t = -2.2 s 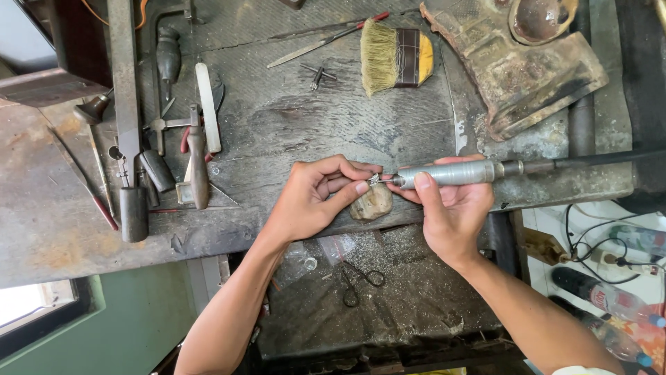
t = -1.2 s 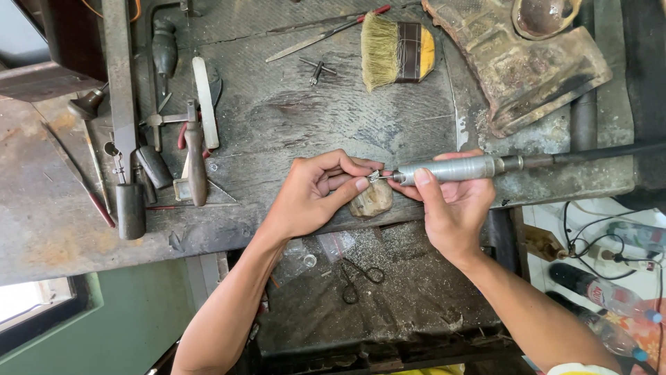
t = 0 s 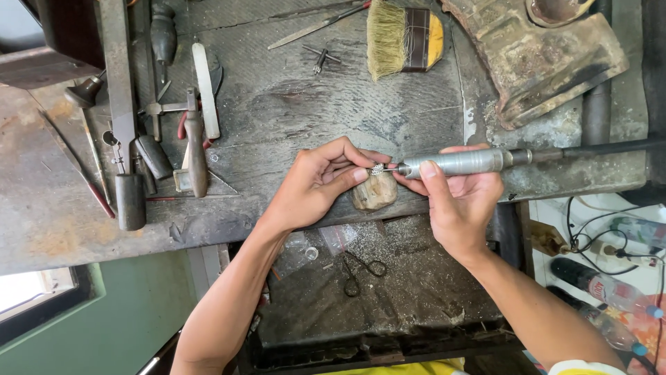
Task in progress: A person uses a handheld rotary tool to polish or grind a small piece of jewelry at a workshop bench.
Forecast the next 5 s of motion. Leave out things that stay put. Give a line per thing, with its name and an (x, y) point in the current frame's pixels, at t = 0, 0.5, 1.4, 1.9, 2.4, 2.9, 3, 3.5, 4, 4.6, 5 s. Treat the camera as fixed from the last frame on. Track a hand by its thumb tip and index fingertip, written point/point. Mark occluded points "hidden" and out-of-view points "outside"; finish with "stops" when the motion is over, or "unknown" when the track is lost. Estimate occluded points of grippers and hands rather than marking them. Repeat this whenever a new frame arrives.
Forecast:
right hand: (424, 165)/(442, 153) (424, 166)/(444, 157) (428, 164)/(445, 157) (427, 165)/(445, 155) (426, 165)/(444, 157) (426, 167)/(443, 157) (427, 167)/(444, 158) (441, 164)/(459, 152) (441, 170)/(459, 151) (431, 172)/(449, 154) (427, 170)/(444, 153)

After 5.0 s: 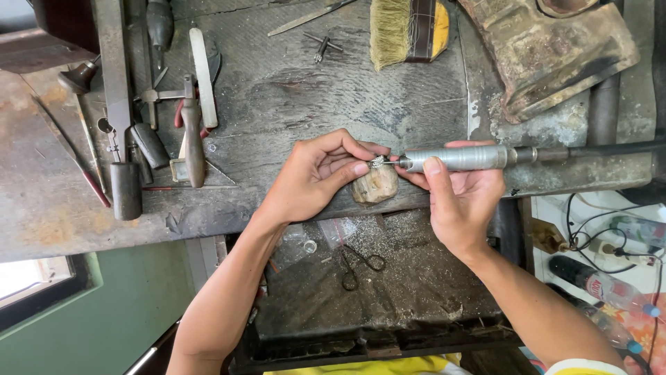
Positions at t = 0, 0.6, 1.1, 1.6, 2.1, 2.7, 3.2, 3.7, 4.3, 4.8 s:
right hand: (431, 163)/(448, 146) (433, 161)/(449, 148) (430, 164)/(449, 147) (428, 163)/(449, 146) (430, 162)/(449, 148) (429, 162)/(449, 148) (433, 160)/(452, 149) (426, 163)/(450, 149) (447, 163)/(462, 146) (449, 163)/(466, 143)

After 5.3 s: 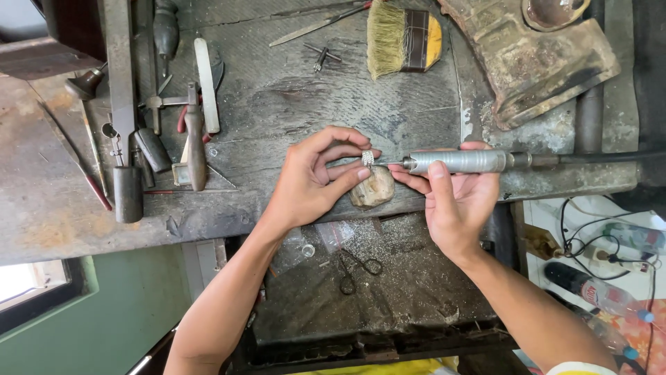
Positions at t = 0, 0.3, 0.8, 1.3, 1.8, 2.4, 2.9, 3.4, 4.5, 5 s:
silver rotary tool handpiece: (458, 161) (453, 154) (449, 154) (448, 160) (448, 163) (446, 161) (445, 156) (444, 153) stops
left hand: (369, 172)/(366, 142) (372, 173)/(371, 152) (371, 172)/(367, 156) (371, 173)/(365, 160) (371, 173)/(362, 163) (371, 172)/(361, 163) (372, 172)/(363, 162) (371, 172)/(363, 162) (370, 172)/(354, 166) (369, 172)/(356, 165)
right hand: (437, 166)/(463, 147) (423, 156)/(453, 136) (420, 155)/(436, 138) (416, 161)/(435, 143) (413, 160)/(435, 144) (411, 159)/(434, 143) (413, 157)/(433, 144) stops

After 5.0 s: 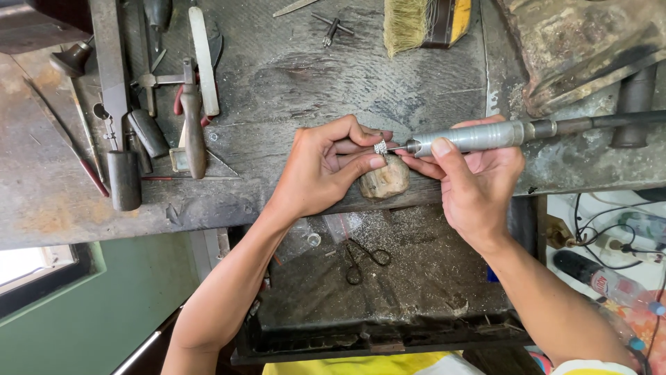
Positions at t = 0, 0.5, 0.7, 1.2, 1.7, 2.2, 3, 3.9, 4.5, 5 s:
silver rotary tool handpiece: (467, 139) (468, 139) (479, 141) (475, 148) (473, 151) (471, 153) (471, 150) stops
left hand: (383, 162)/(369, 154) (385, 161)/(368, 155) (384, 160)/(380, 146) (385, 163)/(377, 147) (386, 164)/(375, 152) (385, 163)/(375, 153) (384, 162)/(370, 155) (385, 164)/(370, 154) (385, 165)/(367, 156) (386, 163)/(373, 152)
right hand: (438, 143)/(454, 130) (436, 144)/(452, 132) (452, 144)/(468, 128) (446, 152)/(465, 133) (442, 152)/(464, 137) (438, 153)/(459, 139) (440, 151)/(460, 136) (438, 149)/(456, 138) (439, 152)/(460, 139) (445, 151)/(467, 136)

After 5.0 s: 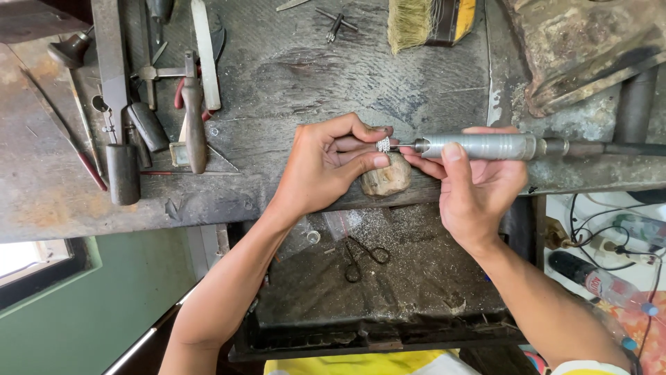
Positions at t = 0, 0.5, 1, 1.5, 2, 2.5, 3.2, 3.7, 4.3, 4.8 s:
left hand: (389, 160)/(375, 149) (386, 157)/(379, 146) (388, 158)/(381, 145) (387, 159)/(379, 147) (388, 158)/(379, 146) (388, 158)/(379, 146) (387, 158)/(378, 147) (388, 159)/(377, 146) (388, 159)/(378, 145) (389, 158)/(388, 132)
right hand: (448, 148)/(470, 134) (446, 146)/(468, 136) (444, 145)/(466, 138) (442, 143)/(463, 133) (444, 144)/(465, 132) (443, 143)/(462, 132) (442, 143)/(458, 133) (441, 142)/(460, 134) (441, 145)/(459, 136) (461, 143)/(479, 126)

